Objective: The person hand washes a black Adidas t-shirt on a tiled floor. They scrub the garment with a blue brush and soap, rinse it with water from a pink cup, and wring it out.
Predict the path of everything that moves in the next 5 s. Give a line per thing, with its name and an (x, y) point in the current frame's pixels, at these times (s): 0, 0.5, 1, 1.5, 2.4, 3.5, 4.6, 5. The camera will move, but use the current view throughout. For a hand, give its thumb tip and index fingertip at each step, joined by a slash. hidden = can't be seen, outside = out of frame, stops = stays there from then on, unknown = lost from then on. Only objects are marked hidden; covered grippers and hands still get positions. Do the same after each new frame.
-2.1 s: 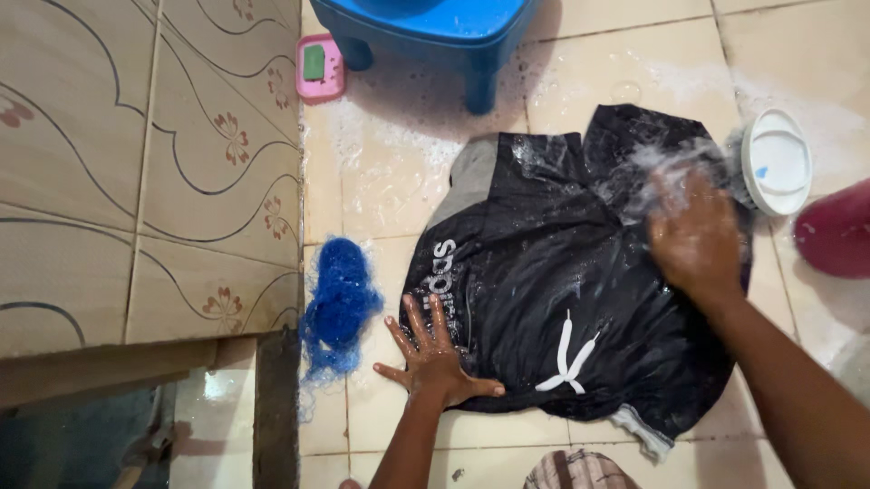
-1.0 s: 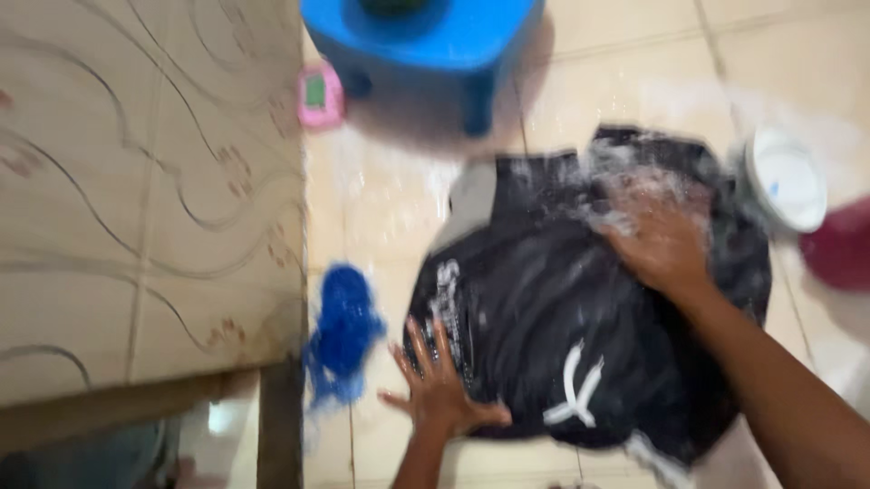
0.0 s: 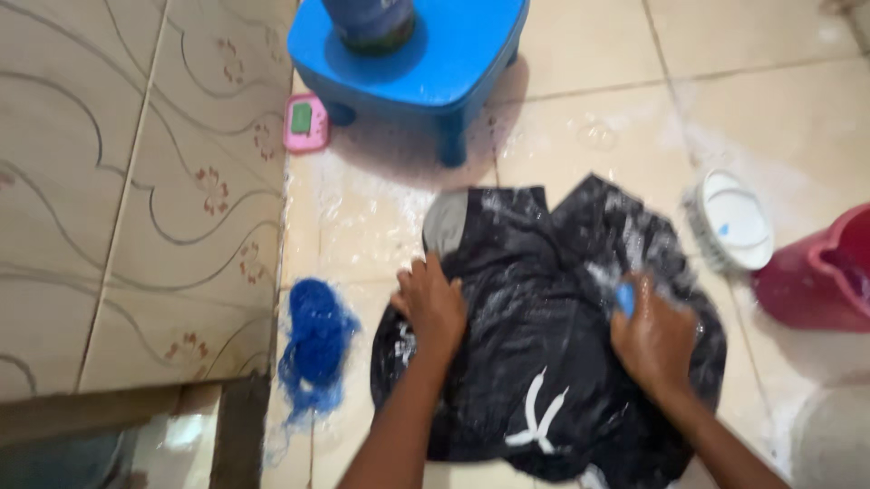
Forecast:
black Adidas garment: (544, 340) (551, 356) (579, 346) (568, 350) (562, 351) (561, 345) (554, 355) (564, 345)
blue soap bar: (627, 299) (673, 311) (817, 264) (751, 278) (651, 299) (689, 274) (763, 310) (763, 310)
left hand: (459, 286)/(435, 261) (466, 310)/(431, 285) (424, 249)/(425, 246) (471, 393)/(479, 376) (463, 357)/(449, 324) (464, 353)/(445, 321) (421, 383)/(407, 384) (420, 380)/(409, 391)
right hand: (622, 308)/(627, 281) (641, 302)/(667, 288) (778, 251)/(814, 244) (574, 316)/(528, 286) (492, 437)/(492, 381) (683, 298)/(674, 253) (576, 302)/(586, 262) (512, 394)/(502, 340)

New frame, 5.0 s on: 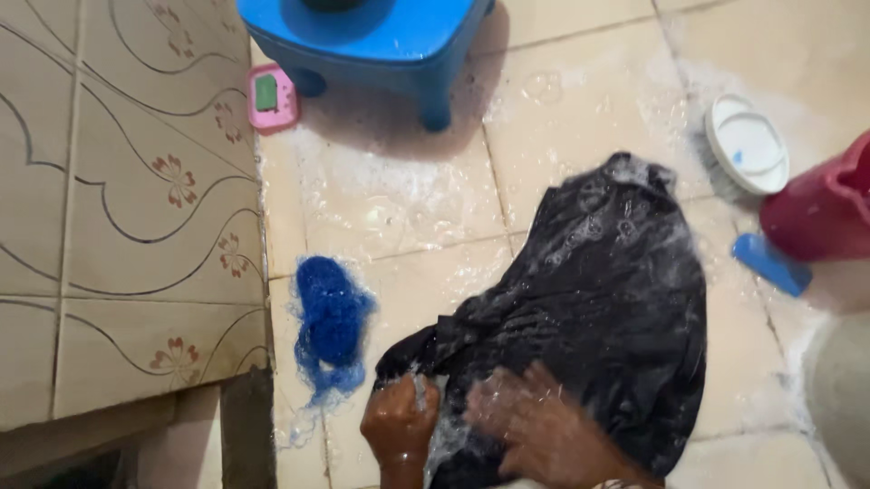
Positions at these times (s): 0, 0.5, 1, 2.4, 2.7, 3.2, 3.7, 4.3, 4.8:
black Adidas garment: (571, 333) (563, 331) (547, 334) (550, 323) (566, 357) (561, 332) (519, 380) (579, 468) outside
left hand: (423, 385)/(412, 397) (423, 386)/(411, 390) (416, 382)/(409, 400) (414, 375)/(405, 392) (417, 373)/(409, 382) (527, 390)/(479, 333) (482, 450)/(474, 413) outside unknown
right hand: (522, 390)/(506, 335) (450, 379)/(436, 322) (544, 308)/(547, 261) (579, 323)/(582, 273) (641, 384)/(695, 341) (630, 435)/(676, 425) outside (628, 453)/(617, 426) unknown

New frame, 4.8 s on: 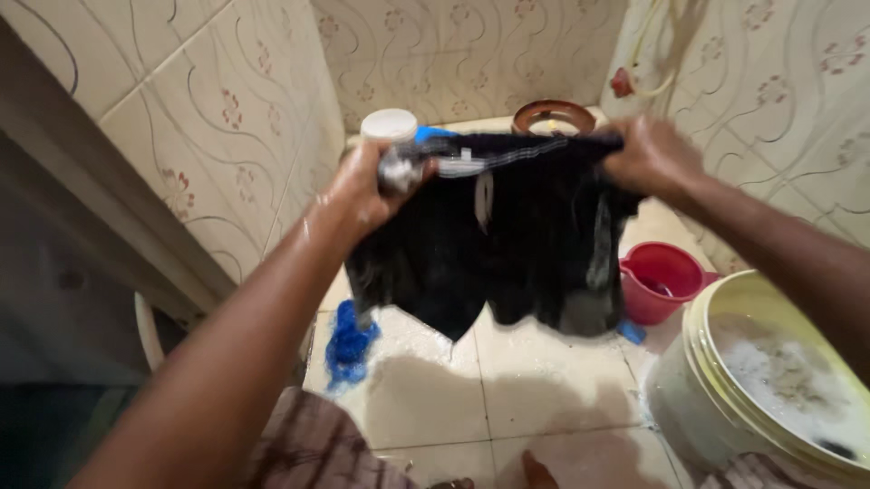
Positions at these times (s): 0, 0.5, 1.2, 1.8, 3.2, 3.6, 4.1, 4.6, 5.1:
black Adidas garment: (496, 231) (485, 331) (501, 356) (494, 349) (493, 340) (492, 326) (497, 312) stops
blue mesh scrubber: (349, 342) (349, 342) (349, 342) (349, 342) (349, 342) (349, 342) (349, 342) (348, 304) (358, 287)
left hand: (398, 148)/(411, 150) (400, 404)/(402, 395) (453, 441)/(433, 369) (451, 437)/(428, 368) (448, 433)/(427, 362) (448, 389)/(432, 328) (455, 364)/(457, 335) (358, 318)/(367, 307) (503, 382)/(508, 361)
right hand: (600, 169)/(593, 146) (568, 302)/(549, 279) (488, 365)/(480, 336) (519, 330)/(529, 305) (473, 386)/(471, 354) (516, 319)/(520, 297) (520, 315)/(528, 294) stops

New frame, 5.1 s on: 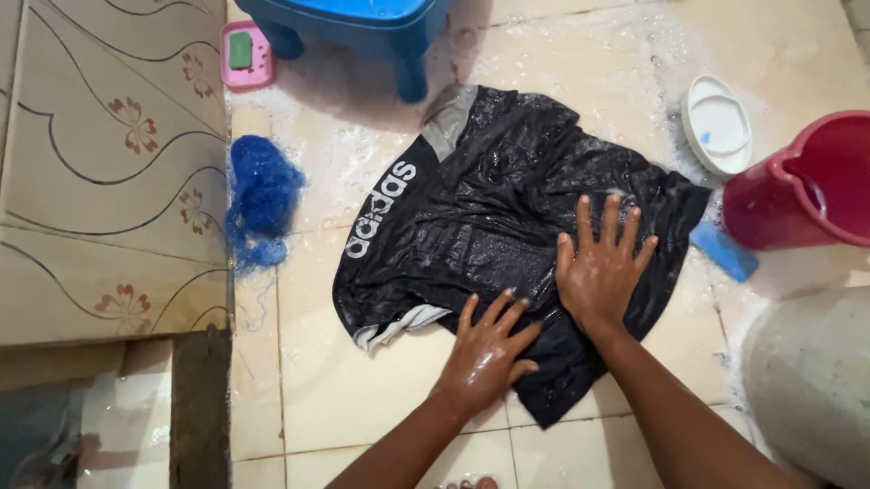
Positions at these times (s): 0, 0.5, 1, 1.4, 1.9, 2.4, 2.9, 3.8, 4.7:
black Adidas garment: (517, 238) (521, 239) (495, 261) (487, 262) (482, 270) (476, 262) (533, 279) (509, 271) (540, 275)
left hand: (525, 365)/(535, 328) (504, 374)/(536, 343) (449, 391)/(456, 365) (425, 390)/(428, 372) (437, 388)/(433, 369) (431, 385)/(430, 363) (435, 355)/(418, 297) (412, 344)/(398, 279) (394, 333)/(396, 271)
right hand: (564, 237)/(584, 200) (559, 250)/(566, 210) (436, 364)/(433, 315) (560, 257)/(575, 210) (545, 218)/(563, 173) (493, 212)/(480, 171) (495, 249)/(514, 205) (513, 158)/(520, 130) (513, 354)/(496, 311)

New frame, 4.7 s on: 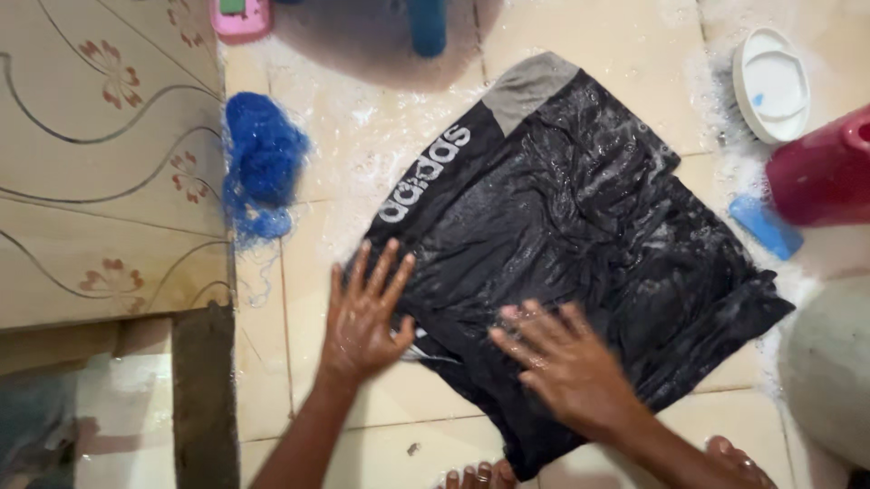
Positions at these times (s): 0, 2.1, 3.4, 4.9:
black Adidas garment: (571, 258) (533, 201) (533, 215) (513, 240)
white oval scrub brush: (771, 86) (498, 190) (611, 207) (657, 226)
left hand: (406, 319)/(409, 251) (459, 357)/(449, 304) (430, 355)/(432, 325) (444, 347)/(440, 336)
right hand: (537, 344)/(519, 297) (471, 225)/(486, 186) (556, 253)/(566, 202) (620, 241)/(641, 169)

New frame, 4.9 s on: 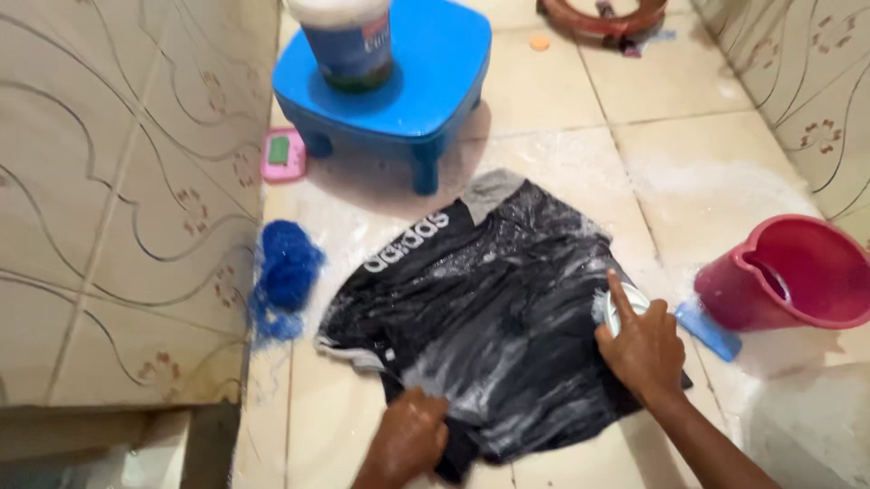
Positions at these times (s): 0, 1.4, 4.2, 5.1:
black Adidas garment: (503, 319) (517, 312) (498, 335) (516, 345)
white oval scrub brush: (624, 310) (504, 430) (575, 245) (482, 216)
left hand: (440, 421)/(438, 410) (449, 473)/(436, 472) (390, 427)/(395, 417) (388, 421)/(378, 429)
right hand: (595, 323)/(606, 262) (554, 400)/(553, 349) (557, 260)/(565, 223) (461, 242)/(476, 205)

